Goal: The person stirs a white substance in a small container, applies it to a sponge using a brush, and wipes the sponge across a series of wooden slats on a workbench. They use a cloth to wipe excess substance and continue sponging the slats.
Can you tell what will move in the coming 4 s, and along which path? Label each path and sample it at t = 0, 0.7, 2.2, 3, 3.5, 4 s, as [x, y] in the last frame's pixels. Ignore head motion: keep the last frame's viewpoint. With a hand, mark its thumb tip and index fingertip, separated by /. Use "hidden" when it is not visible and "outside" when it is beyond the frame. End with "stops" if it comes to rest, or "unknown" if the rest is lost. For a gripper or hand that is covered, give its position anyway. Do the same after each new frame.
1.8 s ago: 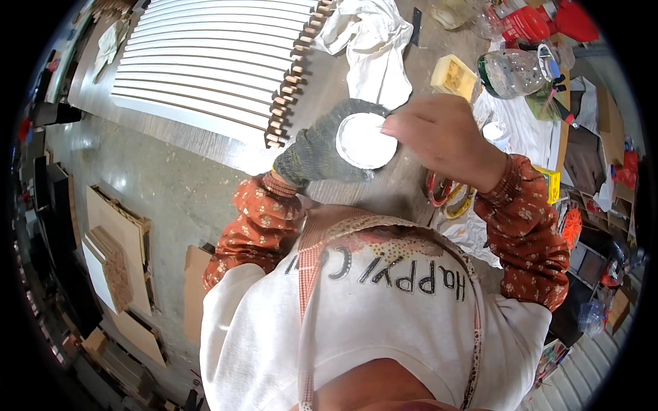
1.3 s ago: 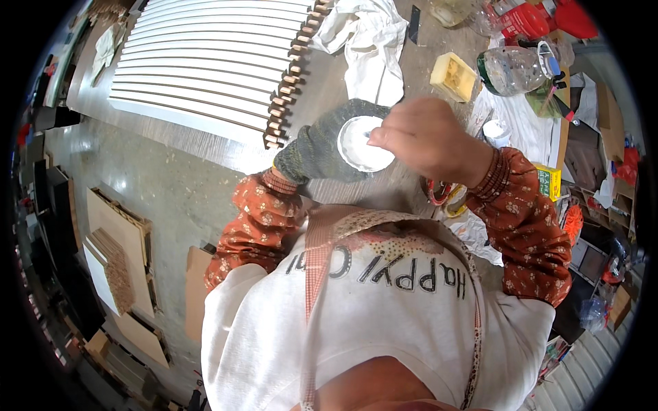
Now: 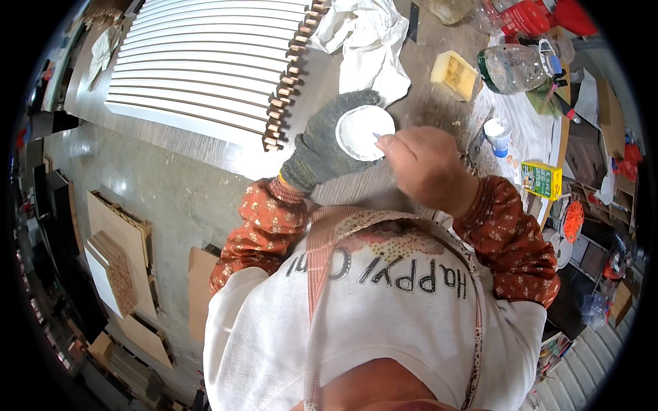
small white cup: [365, 134] [365, 121] [364, 122] [373, 124] [366, 122] [365, 115]
left hand: [380, 156]/[370, 97] [383, 142]/[357, 83] [384, 140]/[355, 86] [380, 160]/[361, 95] [380, 149]/[356, 91] [383, 146]/[357, 88]

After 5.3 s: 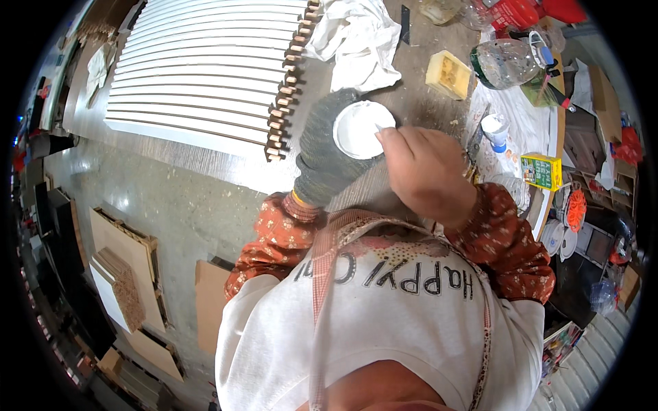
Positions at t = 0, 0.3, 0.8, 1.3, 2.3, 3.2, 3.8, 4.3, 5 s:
small white cup: [364, 129] [360, 129] [371, 131] [364, 132] [365, 129] [360, 132] [360, 129] [389, 133] [393, 124]
thin metal spreading blade: [376, 128] hidden hidden hidden hidden hidden hidden [389, 146] [403, 123]
left hand: [378, 146]/[348, 95] [374, 145]/[347, 96] [379, 159]/[363, 99] [378, 154]/[355, 96] [379, 149]/[350, 95] [377, 154]/[354, 96] [372, 149]/[345, 94] [396, 159]/[382, 108] [400, 137]/[383, 95]
right hand: [388, 148]/[387, 142] [387, 151]/[384, 141] [386, 164]/[382, 156] [390, 148]/[387, 141] [387, 142]/[388, 138] [393, 136]/[391, 134] [382, 161]/[380, 153] [402, 144]/[400, 143] [413, 128]/[413, 126]

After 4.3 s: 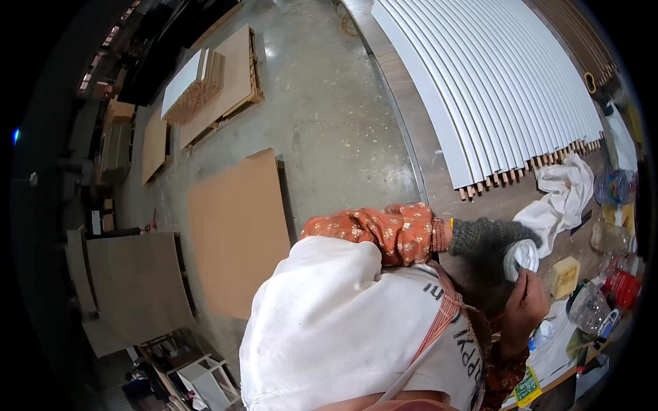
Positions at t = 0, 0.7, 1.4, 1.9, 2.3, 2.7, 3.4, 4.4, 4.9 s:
small white cup: [521, 260] [523, 256] [522, 236] [514, 250] [509, 258] [516, 273] [566, 343] [560, 329] [560, 329]
thin metal spreading blade: [517, 267] [535, 266] hidden hidden hidden hidden [562, 346] [553, 332] [551, 337]
yellow sponge block: [562, 277] [562, 277] [562, 277] [562, 277] [562, 277] [562, 277] [562, 277] [558, 269] [590, 281]
left hand: [505, 276]/[533, 243] [516, 266]/[535, 235] [510, 249]/[528, 211] [508, 269]/[534, 235] [506, 276]/[534, 244] [501, 295]/[536, 264] [556, 345]/[576, 345] [546, 253]/[568, 276] [600, 260]/[596, 269]
right hand: [524, 275]/[523, 272] [537, 275]/[537, 272] [523, 268]/[524, 260] [526, 274]/[529, 277] [528, 281]/[529, 281] [516, 292]/[516, 297] [563, 349]/[557, 352] [557, 337]/[544, 339] [554, 343]/[542, 343]

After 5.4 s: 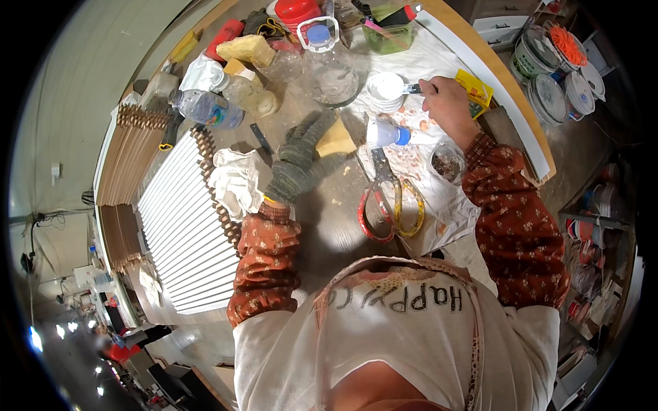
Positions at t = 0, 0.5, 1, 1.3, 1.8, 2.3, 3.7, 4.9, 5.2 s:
thin metal spreading blade: [410, 89] [407, 85] [371, 101] [367, 115] [400, 81] hidden [411, 91] hidden hidden
yellow sponge block: [335, 139] [326, 118] [342, 118] [335, 125] [352, 113] [381, 113] [354, 105] [368, 75] [399, 73]
left hand: [339, 160]/[329, 115] [323, 120]/[319, 98] [328, 131]/[334, 97] [329, 147]/[322, 109] [357, 132]/[352, 95] [377, 136]/[392, 88] [356, 127]/[353, 92] [380, 95]/[366, 68] [403, 93]/[398, 71]
right hand: [418, 81]/[425, 94] [416, 78]/[422, 90] [403, 98]/[411, 125] [400, 104]/[415, 133] [403, 78]/[409, 80] [423, 104]/[423, 104] [428, 93]/[422, 102] [416, 96]/[417, 98] [426, 97]/[426, 99]

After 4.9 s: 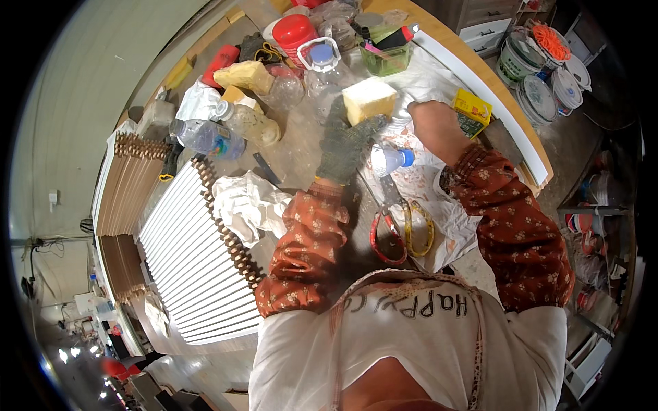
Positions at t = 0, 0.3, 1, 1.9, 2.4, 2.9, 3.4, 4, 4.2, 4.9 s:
thin metal spreading blade: hidden hidden [409, 116] [410, 110] [406, 108] [411, 113] [416, 117] [424, 131] [418, 131] [405, 111]
yellow sponge block: [369, 101] [400, 97] [358, 118] [357, 125] [356, 105] [379, 90] [397, 102] [410, 108] [400, 106] [350, 123]
left hand: [383, 121]/[367, 94] [405, 117]/[398, 95] [367, 135]/[354, 108] [364, 141]/[346, 105] [372, 124]/[350, 96] [386, 107]/[362, 81] [404, 119]/[384, 85] [416, 128]/[396, 90] [408, 127]/[386, 89] [360, 139]/[332, 110]
right hand: [415, 118]/[416, 120] [424, 117]/[425, 120] [423, 115]/[420, 123] [439, 113]/[432, 116] [418, 105]/[421, 109] [421, 126]/[420, 129] [425, 130]/[422, 125] [432, 123]/[435, 134] [430, 127]/[430, 138] [433, 113]/[433, 126]

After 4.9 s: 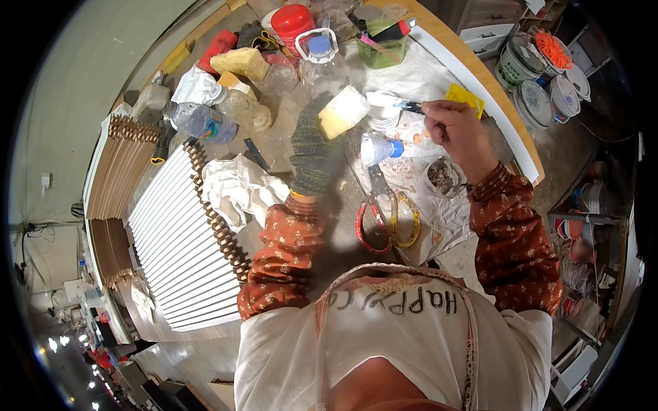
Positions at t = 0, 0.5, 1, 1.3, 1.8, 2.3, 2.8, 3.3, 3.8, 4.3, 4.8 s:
thin metal spreading blade: [398, 103] [385, 107] [353, 145] [359, 128] [329, 171] [316, 172] [335, 177] [342, 152] [345, 160] [336, 190] [345, 209]
yellow sponge block: [342, 112] [343, 113] [326, 138] [317, 159] [308, 169] [311, 164] [313, 176] [314, 189] [314, 187] [316, 185] [313, 192]
left hand: [351, 128]/[325, 98] [354, 131]/[326, 103] [350, 160]/[311, 123] [337, 180]/[297, 145] [333, 188]/[291, 156] [333, 181]/[296, 160] [332, 191]/[292, 162] [336, 208]/[296, 172] [335, 206]/[310, 177] [334, 204]/[309, 180] [333, 211]/[313, 185]
right hand: [425, 106]/[425, 119] [406, 124]/[404, 116] [391, 152]/[386, 149] [404, 128]/[398, 145] [361, 160]/[359, 175] [370, 202]/[348, 186] [367, 176]/[359, 175] [378, 145]/[374, 156] [385, 155]/[377, 164] [371, 179]/[364, 189] [391, 233]/[373, 223]

